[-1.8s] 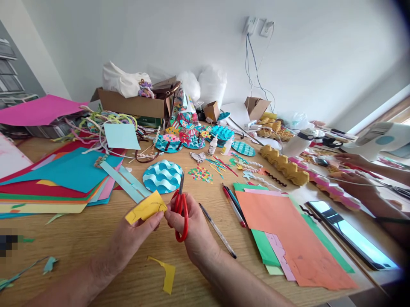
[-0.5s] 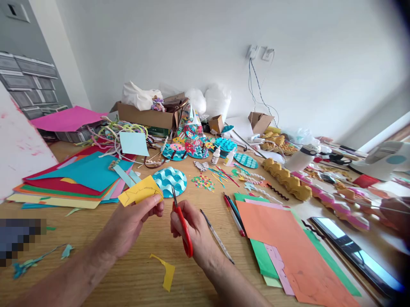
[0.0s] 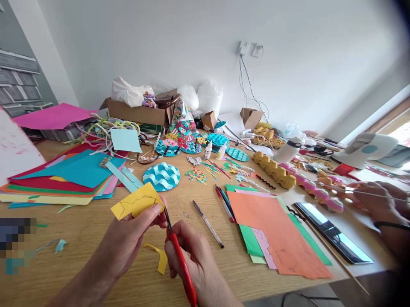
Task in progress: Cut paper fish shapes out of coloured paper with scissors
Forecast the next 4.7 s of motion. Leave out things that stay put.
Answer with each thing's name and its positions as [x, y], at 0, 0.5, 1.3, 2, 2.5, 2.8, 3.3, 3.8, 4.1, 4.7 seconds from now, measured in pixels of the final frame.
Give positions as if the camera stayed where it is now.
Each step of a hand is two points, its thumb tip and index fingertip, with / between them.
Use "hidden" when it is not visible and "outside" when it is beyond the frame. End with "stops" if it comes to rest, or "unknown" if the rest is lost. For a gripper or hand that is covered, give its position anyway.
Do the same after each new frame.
yellow paper with a fish outline: [138, 202] [141, 213] [145, 216] [143, 216] [145, 216] [147, 216] [149, 215] [150, 214] [150, 214] [153, 218]
red-handled scissors: [176, 244] [177, 250] [179, 253] [179, 253] [179, 253] [180, 255] [180, 256] [179, 257] [180, 258] [180, 260]
left hand: [165, 203]/[166, 205] [167, 215]/[168, 216] [172, 219]/[173, 222] [170, 220]/[171, 222] [169, 223]/[172, 224] [170, 225]/[172, 227] [170, 225]/[173, 228] [167, 221]/[168, 225] [167, 221]/[169, 224] [168, 227]/[170, 233]
right hand: [166, 242]/[173, 252] [163, 247]/[173, 260] [168, 248]/[178, 266] [168, 253]/[177, 265] [172, 259]/[179, 268] [174, 261]/[180, 270] [172, 259]/[181, 271] [168, 257]/[181, 272] [166, 256]/[181, 274] [168, 259]/[182, 275]

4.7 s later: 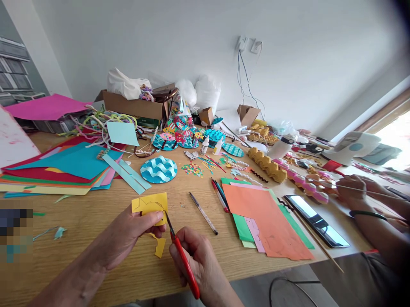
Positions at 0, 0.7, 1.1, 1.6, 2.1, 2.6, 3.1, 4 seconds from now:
yellow paper with a fish outline: [151, 206] [152, 207] [153, 207] [154, 208] [155, 210] stops
right hand: [165, 242]/[178, 256] [167, 244]/[179, 260] [166, 244]/[180, 260] [164, 246]/[178, 260] [165, 248]/[180, 262] [164, 250]/[179, 263] stops

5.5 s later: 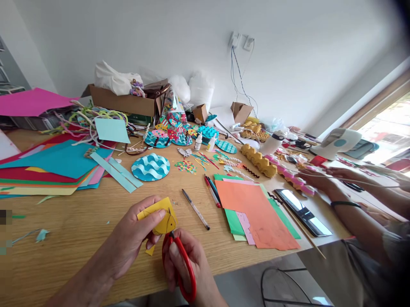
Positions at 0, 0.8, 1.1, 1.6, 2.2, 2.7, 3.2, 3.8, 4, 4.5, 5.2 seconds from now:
left hand: [170, 209]/[165, 210] [170, 213]/[164, 202] [172, 214]/[167, 208] [173, 215]/[171, 213] [173, 214]/[171, 214] [169, 218]/[166, 223] [168, 219]/[165, 224] [169, 218]/[167, 221] [168, 219]/[166, 223] stops
right hand: [171, 240]/[165, 252] [169, 238]/[168, 252] [167, 238]/[169, 252] [167, 240]/[172, 255] [167, 240]/[173, 256] [165, 244]/[175, 259] [163, 248]/[173, 261] [166, 243]/[173, 259] [166, 244]/[175, 259] [165, 247]/[175, 260] [166, 250]/[176, 260]

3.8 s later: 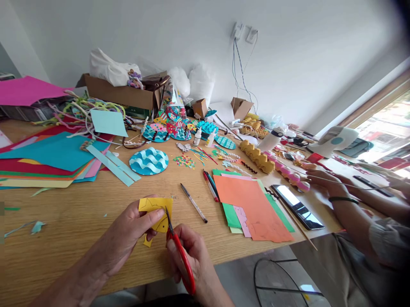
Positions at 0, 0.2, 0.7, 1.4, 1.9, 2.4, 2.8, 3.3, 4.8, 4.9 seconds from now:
right hand: [164, 235]/[171, 250] [164, 236]/[172, 250] [163, 239]/[173, 251] [164, 242]/[174, 251] [164, 239]/[175, 251] [165, 241]/[172, 252] [164, 241]/[174, 253] [164, 240]/[176, 253] [167, 246]/[179, 254] [167, 246]/[179, 254]

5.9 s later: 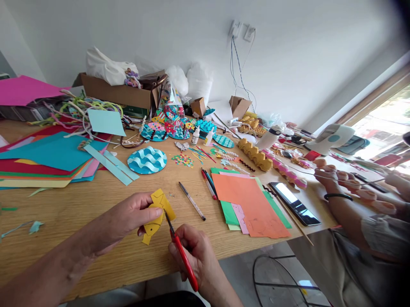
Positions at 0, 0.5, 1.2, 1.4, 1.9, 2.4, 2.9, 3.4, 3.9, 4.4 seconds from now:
yellow paper with a fish outline: [158, 211] [159, 212] [160, 213] [160, 213] [167, 215] [169, 219] stops
left hand: [164, 211]/[164, 218] [165, 211]/[166, 218] [166, 208]/[164, 215] [167, 206]/[167, 211] [172, 208]/[168, 215] [174, 211]/[171, 216] [173, 210]/[172, 216] [174, 210]/[173, 218] stops
right hand: [163, 243]/[177, 253] [164, 241]/[177, 252] [164, 245]/[177, 254] [167, 239]/[174, 253] [175, 235]/[171, 250] [175, 235]/[170, 251] [174, 235]/[170, 249] [170, 235]/[171, 248] [172, 233]/[173, 248] [172, 235]/[175, 250]

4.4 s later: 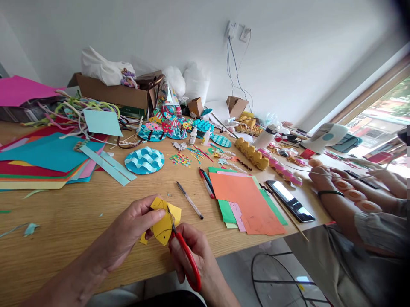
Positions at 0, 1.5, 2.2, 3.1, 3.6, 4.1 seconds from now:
yellow paper with a fish outline: [165, 218] [149, 224] [148, 226] [148, 223] [152, 218] [152, 221]
left hand: [169, 210]/[168, 218] [158, 217]/[154, 224] [159, 220]/[152, 226] [158, 214]/[160, 217] [161, 212]/[171, 211] [163, 217]/[171, 219]
right hand: [170, 233]/[173, 249] [166, 248]/[179, 260] [167, 249]/[179, 260] [162, 251]/[179, 258] [163, 244]/[175, 254] [165, 247]/[178, 256]

